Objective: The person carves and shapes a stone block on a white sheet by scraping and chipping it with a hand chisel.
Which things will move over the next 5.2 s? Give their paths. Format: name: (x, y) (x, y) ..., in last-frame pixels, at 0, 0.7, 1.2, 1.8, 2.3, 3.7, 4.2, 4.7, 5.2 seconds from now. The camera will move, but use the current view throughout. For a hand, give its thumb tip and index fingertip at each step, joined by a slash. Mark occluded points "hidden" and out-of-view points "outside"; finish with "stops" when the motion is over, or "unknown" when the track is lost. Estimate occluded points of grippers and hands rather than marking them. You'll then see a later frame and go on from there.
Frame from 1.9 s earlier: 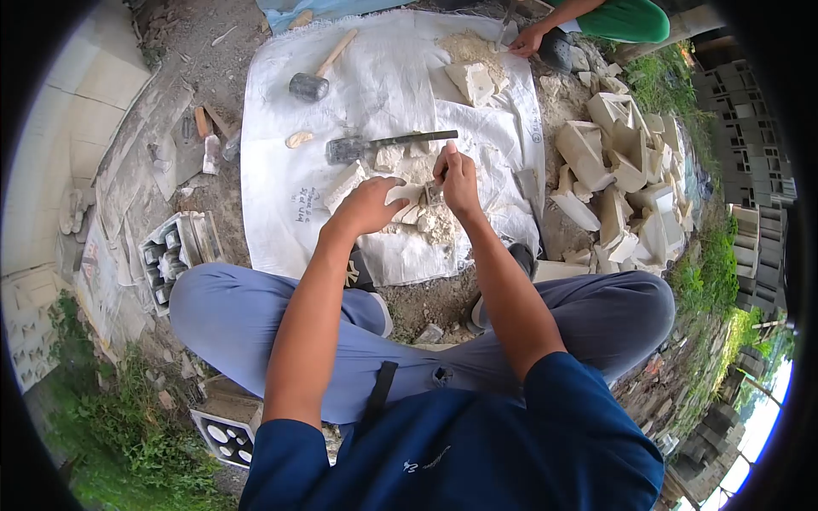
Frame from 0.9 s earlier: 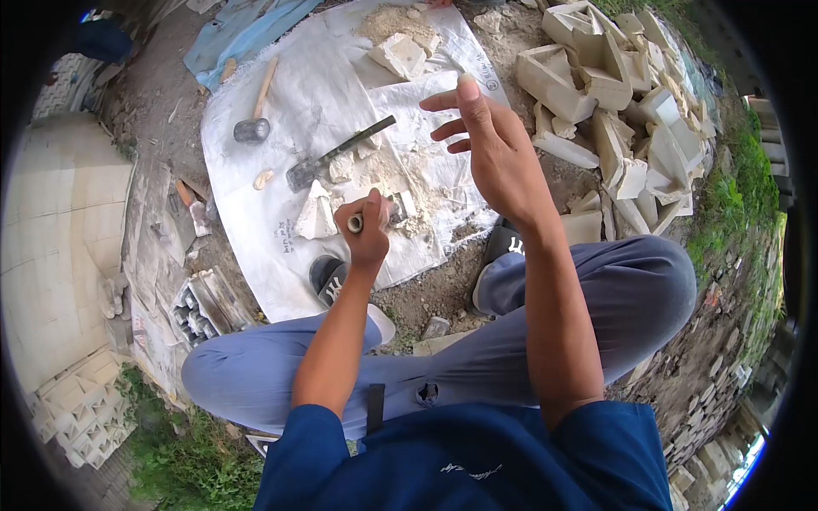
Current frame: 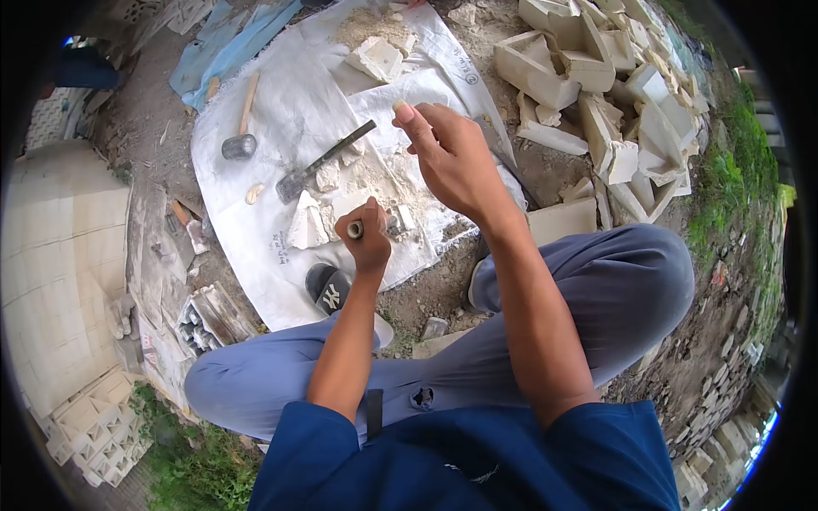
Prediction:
small sledgehammer with metal pipe handle: (387, 224) (378, 203) (383, 198) (365, 195) (365, 194) (364, 174) (380, 193) (391, 202) (388, 200)
left hand: (367, 199)/(375, 231) (362, 174)/(363, 207) (364, 171)/(370, 200) (348, 167)/(352, 197) (347, 166)/(351, 195) (375, 151)/(372, 180) (366, 164)/(369, 194) (370, 175)/(378, 204) (363, 173)/(372, 202)
right hand: (399, 106)/(410, 124) (431, 83)/(437, 115) (432, 89)/(436, 113) (418, 95)/(427, 114) (391, 153)/(404, 151) (403, 163)/(416, 150) (407, 155)/(421, 144) (399, 160)/(411, 148) (411, 163)/(424, 150)

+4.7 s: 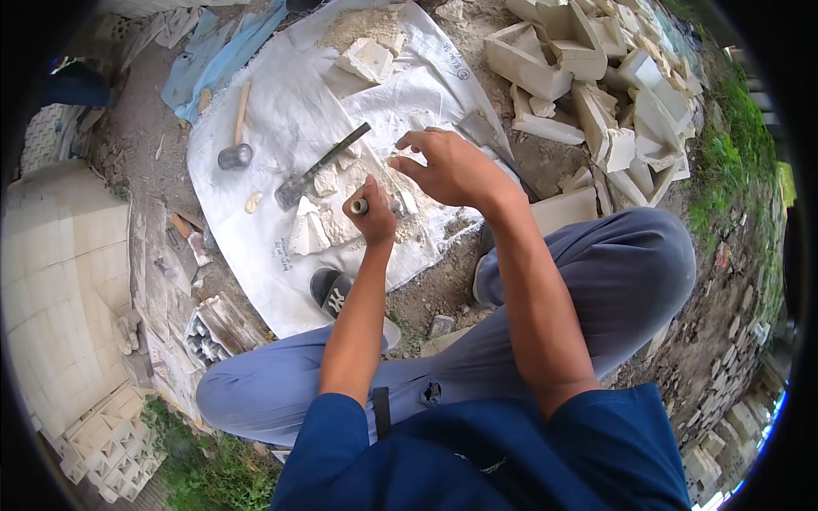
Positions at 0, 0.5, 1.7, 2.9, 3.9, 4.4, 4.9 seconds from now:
small sledgehammer with metal pipe handle: (390, 203) (387, 201) (371, 230) (401, 196) (404, 213) stops
left hand: (367, 177)/(377, 206) (360, 176)/(371, 204) (315, 254)/(302, 243) (356, 213)/(363, 212) (394, 224)/(381, 220) stops
right hand: (395, 162)/(407, 149) (407, 164)/(420, 150) (355, 214)/(366, 219) (407, 208)/(427, 229) (415, 226)/(433, 239) stops

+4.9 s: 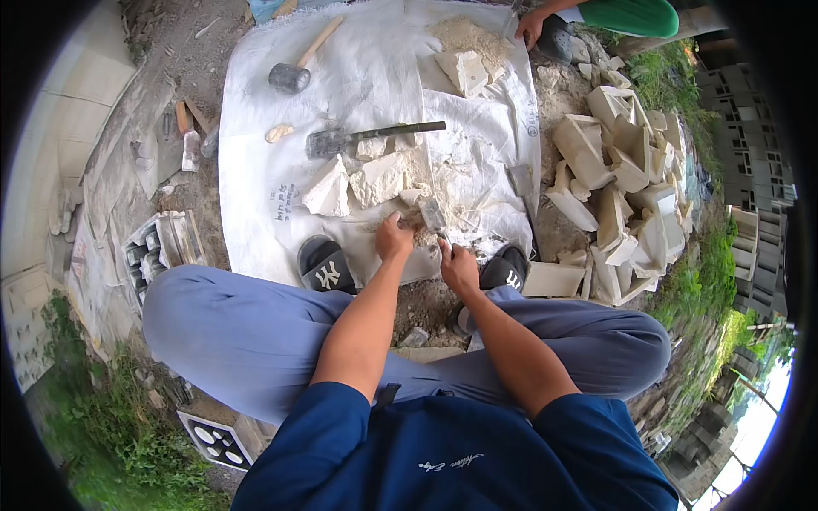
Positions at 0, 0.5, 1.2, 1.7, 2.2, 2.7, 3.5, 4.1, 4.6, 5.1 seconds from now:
small sledgehammer with metal pipe handle: (436, 222) (438, 220) (442, 221) (444, 218) (438, 222) (438, 224) (450, 195) (439, 200) (431, 201) (432, 195)
left hand: (423, 223)/(406, 222) (421, 222)/(405, 223) (411, 223)/(400, 223) (405, 222)/(394, 225) (404, 226)/(399, 228) (413, 228)/(401, 224) (431, 278)/(396, 229) stops
right hand: (444, 239)/(451, 254) (443, 235)/(450, 251) (447, 235)/(449, 257) (446, 233)/(449, 250) (444, 233)/(451, 251) (444, 236)/(452, 253) (452, 212)/(451, 229) (447, 213)/(455, 233) (442, 211)/(452, 233) (445, 206)/(456, 227)

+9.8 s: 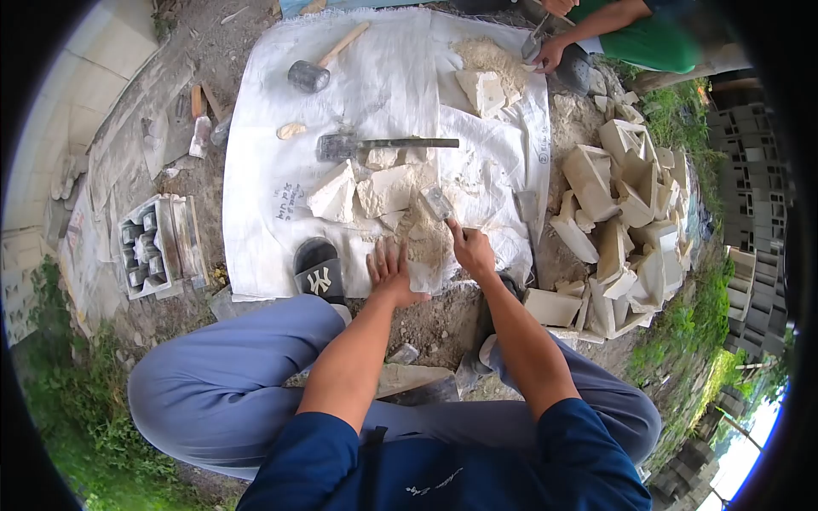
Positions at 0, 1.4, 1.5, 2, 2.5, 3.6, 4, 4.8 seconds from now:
small sledgehammer with metal pipe handle: (442, 210) (450, 252) (451, 251) (451, 265) (438, 285) (434, 272) (437, 271) (424, 258)
left hand: (428, 298)/(399, 241) (404, 271)/(394, 249) (399, 267)/(393, 249) (329, 209)/(325, 179) (370, 292)/(372, 266) (373, 283)/(368, 255) stops
right hand: (452, 219)/(462, 243) (479, 251)/(472, 247) (477, 235)/(472, 228) (471, 215)/(468, 251) (471, 222)/(460, 270) (436, 213)/(439, 251) (446, 210)/(444, 247) (417, 222)/(425, 253)

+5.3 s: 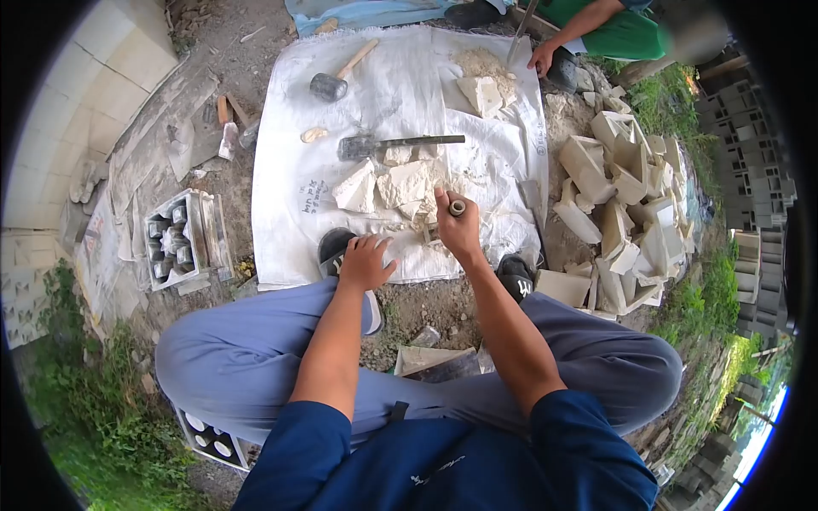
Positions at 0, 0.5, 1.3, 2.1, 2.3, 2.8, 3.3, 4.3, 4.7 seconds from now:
small sledgehammer with metal pipe handle: (440, 225) (443, 227) (446, 226) (469, 213) (462, 225) stops
right hand: (437, 189)/(446, 216) (441, 191)/(447, 219) (440, 198)/(448, 222) (477, 170)/(478, 203) (466, 191)/(468, 216) (452, 193)/(461, 219) (448, 198)/(456, 220) (454, 195)/(460, 217) (464, 190)/(465, 213)

